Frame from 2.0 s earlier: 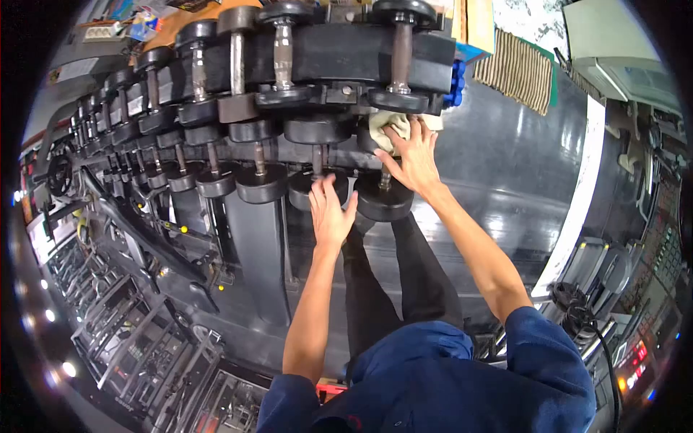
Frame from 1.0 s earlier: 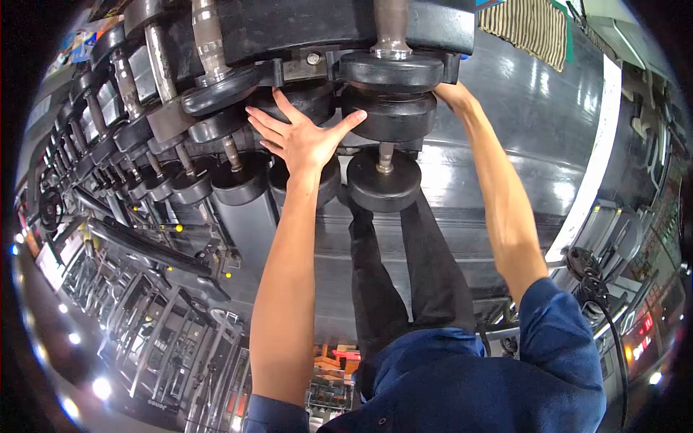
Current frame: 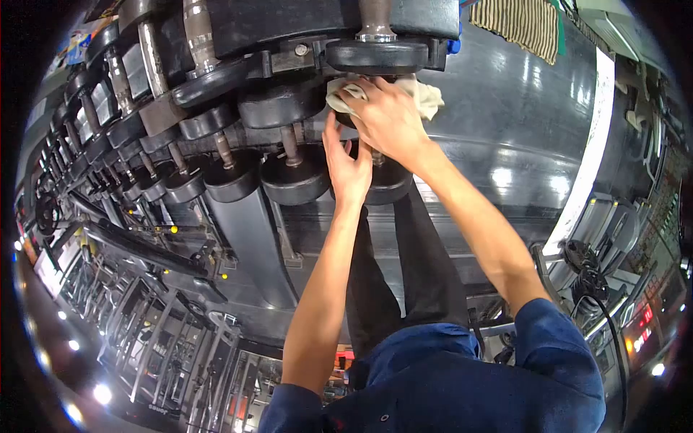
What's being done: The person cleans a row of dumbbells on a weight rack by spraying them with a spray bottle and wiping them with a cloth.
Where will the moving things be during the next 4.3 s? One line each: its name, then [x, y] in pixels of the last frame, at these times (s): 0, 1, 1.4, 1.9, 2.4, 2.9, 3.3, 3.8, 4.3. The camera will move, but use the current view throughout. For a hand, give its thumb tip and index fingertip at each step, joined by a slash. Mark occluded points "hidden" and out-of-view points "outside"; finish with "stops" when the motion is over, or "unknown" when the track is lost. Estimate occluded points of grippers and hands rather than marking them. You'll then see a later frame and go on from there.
pale beige cloth: [384, 97] [407, 112] [404, 164] [397, 140] [370, 172] [339, 145] [357, 176] [404, 153] [416, 175]
left hand: [369, 136]/[333, 111] [372, 122]/[337, 102] [370, 191]/[340, 187] [373, 192]/[339, 189] [371, 198]/[339, 187] [370, 196]/[335, 192] [370, 198]/[337, 188] [372, 194]/[335, 191] [369, 191]/[338, 186]
right hand: [357, 112]/[346, 91] [408, 144]/[407, 109] [394, 183]/[400, 169] [392, 146]/[393, 140] [364, 197]/[362, 181] [335, 154]/[335, 150] [362, 199]/[358, 181] [419, 155]/[419, 148] [425, 175]/[412, 165]

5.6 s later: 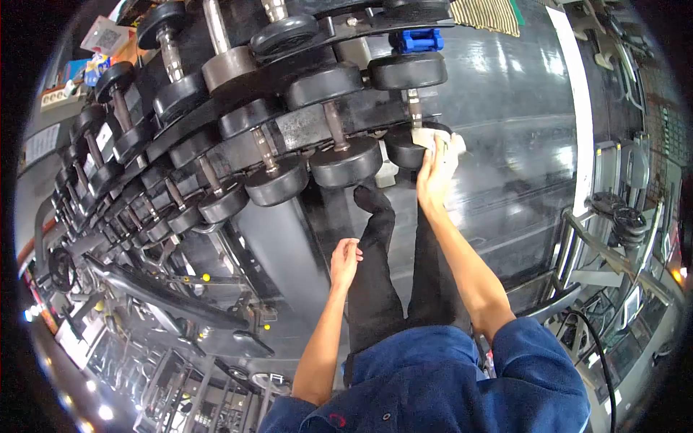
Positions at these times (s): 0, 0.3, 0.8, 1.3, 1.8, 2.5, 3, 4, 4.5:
pale beige cloth: [439, 142] [433, 145] [409, 151] [535, 191] [531, 3] hidden hidden [396, 359] [398, 297]
pink and white spray bottle: hidden hidden hidden outside outside outside hidden [277, 304] [294, 264]
left hand: [352, 240]/[359, 240] [367, 258]/[373, 258] [379, 247]/[384, 247] [442, 183]/[440, 186] [447, 167]/[443, 169] unknown
right hand: [429, 151]/[440, 136] [410, 164]/[409, 142] [419, 189]/[409, 179] [541, 165]/[537, 170] outside unknown

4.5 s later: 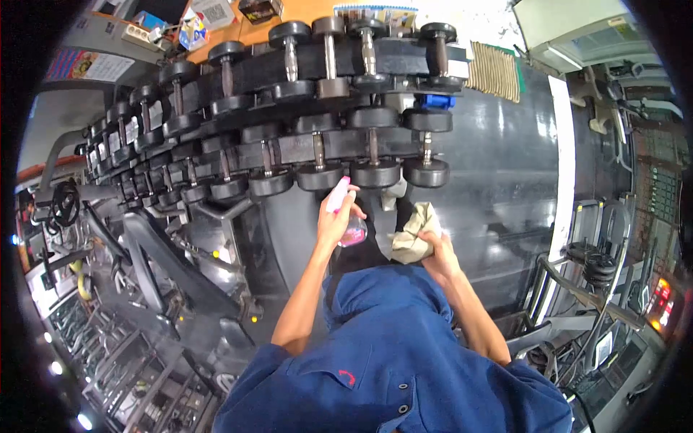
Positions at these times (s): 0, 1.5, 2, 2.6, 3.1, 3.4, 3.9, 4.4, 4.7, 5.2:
pale beige cloth: [415, 235] [374, 169] [359, 167] [357, 179] [382, 180] [389, 182] [383, 181] [376, 178] [354, 187] [391, 206]
pink and white spray bottle: [346, 216] [348, 227] [352, 237] [351, 227] [358, 222] [360, 219] [361, 225] [353, 229] [347, 232] [353, 235]
left hand: [353, 193]/[357, 192] [355, 207]/[356, 214] [355, 218]/[357, 225] [355, 209]/[357, 215] [366, 205]/[366, 212] [369, 201]/[369, 208] [369, 208]/[369, 214] [361, 213]/[362, 218] [355, 215]/[355, 221] [359, 219]/[360, 224]
right hand: [421, 232]/[418, 220] [373, 194]/[375, 161] [358, 180]/[351, 166] [349, 170]/[353, 171] [387, 165]/[389, 163] [380, 161]/[380, 162] [395, 167]/[402, 163] [384, 169]/[400, 161] [350, 200]/[344, 183] [402, 192]/[391, 191]

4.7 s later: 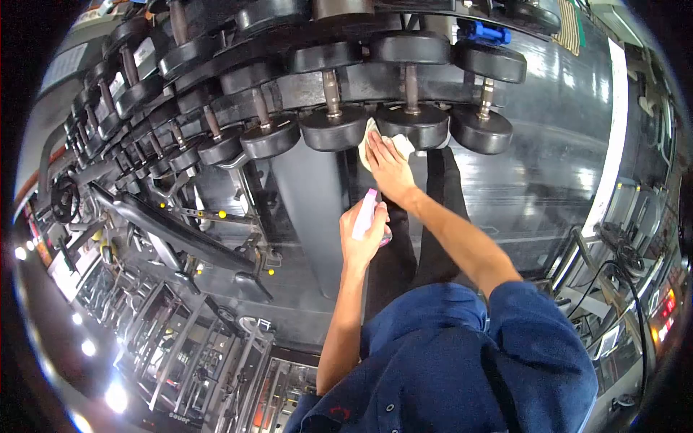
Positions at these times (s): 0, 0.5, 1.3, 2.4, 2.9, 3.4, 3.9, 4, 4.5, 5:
pale beige cloth: [382, 146] [432, 172] [406, 157] [548, 123] [491, 95] [425, 49] [402, 43] [403, 46] [389, 42] [441, 52]
pink and white spray bottle: [371, 219] [379, 224] [392, 215] [434, 95] [366, 98] [347, 128] [328, 129] [328, 130] [341, 149] [374, 150]
left hand: [383, 205]/[383, 213] [389, 211]/[390, 217] [405, 202]/[405, 208] [446, 65]/[435, 80] [378, 61]/[374, 76] [366, 104]/[362, 114] [344, 107]/[342, 115] [345, 108]/[342, 116] [356, 128]/[354, 134] [393, 134]/[390, 138]
right hand: [376, 165]/[369, 141] [448, 156]/[433, 151] [433, 149]/[415, 136] [575, 118]/[553, 106] [522, 83]/[498, 76] [419, 31]/[451, 33] [377, 62]/[382, 33] [371, 67]/[369, 46] [369, 62]/[363, 51] [443, 31]/[444, 34]

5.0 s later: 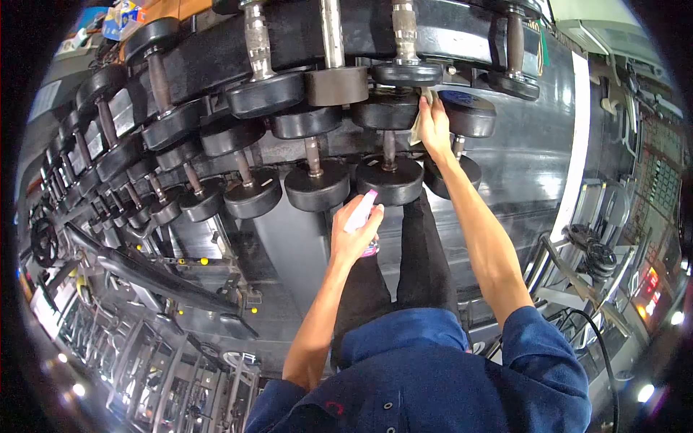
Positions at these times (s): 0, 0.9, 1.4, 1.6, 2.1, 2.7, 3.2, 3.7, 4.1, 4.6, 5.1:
pale beige cloth: [421, 117] [401, 108] [388, 103] [394, 130] [400, 142] [393, 140] [350, 136] [382, 142] [464, 212] [458, 328] [441, 367]
pink and white spray bottle: [365, 223] [365, 215] [380, 215] [376, 211] [352, 212] [342, 226] [322, 238] [312, 270] [317, 324] [342, 381] [351, 417]
left hand: [381, 209]/[378, 211] [381, 204]/[376, 210] [397, 203]/[392, 208] [394, 199]/[389, 205] [369, 199]/[363, 206] [358, 213]/[354, 219] [337, 224]/[332, 232] [329, 255]/[325, 262] [330, 310]/[328, 310] [348, 375]/[332, 372] [350, 417]/[351, 410]
right hand: [425, 98]/[425, 97] [370, 82]/[379, 75] [390, 118]/[378, 100] [399, 150]/[396, 135] [427, 118]/[411, 108] [414, 133]/[410, 122] [370, 127]/[364, 117] [401, 137]/[394, 128] [499, 209]/[481, 195] [479, 328]/[465, 315] [462, 370]/[448, 356]

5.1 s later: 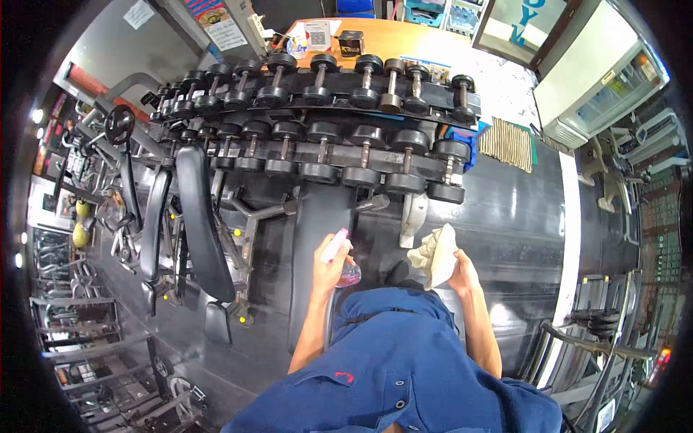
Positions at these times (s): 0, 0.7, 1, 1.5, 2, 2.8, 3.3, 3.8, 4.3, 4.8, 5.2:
pale beige cloth: [434, 255] [355, 255] [362, 218] [363, 151] [395, 142] [366, 170] [357, 173] [369, 180] [359, 156] [355, 160] [340, 168]
pink and white spray bottle: [342, 261] [293, 261] [299, 214] [317, 140] [346, 133] [327, 167] [335, 179] [348, 176] [320, 168] [306, 168] [317, 165]
left hand: [346, 242]/[348, 243] [297, 244]/[301, 246] [305, 200]/[309, 205] [325, 130]/[325, 137] [355, 127]/[355, 131] [342, 164]/[334, 167] [351, 173]/[347, 175] [364, 172]/[359, 174] [333, 163]/[329, 166] [318, 164]/[315, 166] [330, 160]/[325, 164]
right hand: [453, 250]/[439, 241] [368, 243]/[355, 238] [374, 209]/[357, 205] [381, 145]/[362, 145] [418, 139]/[395, 140] [391, 169]/[376, 166] [379, 167]/[365, 170] [388, 175]/[379, 179] [352, 167]/[367, 152] [348, 169]/[347, 155] [340, 169]/[343, 168]

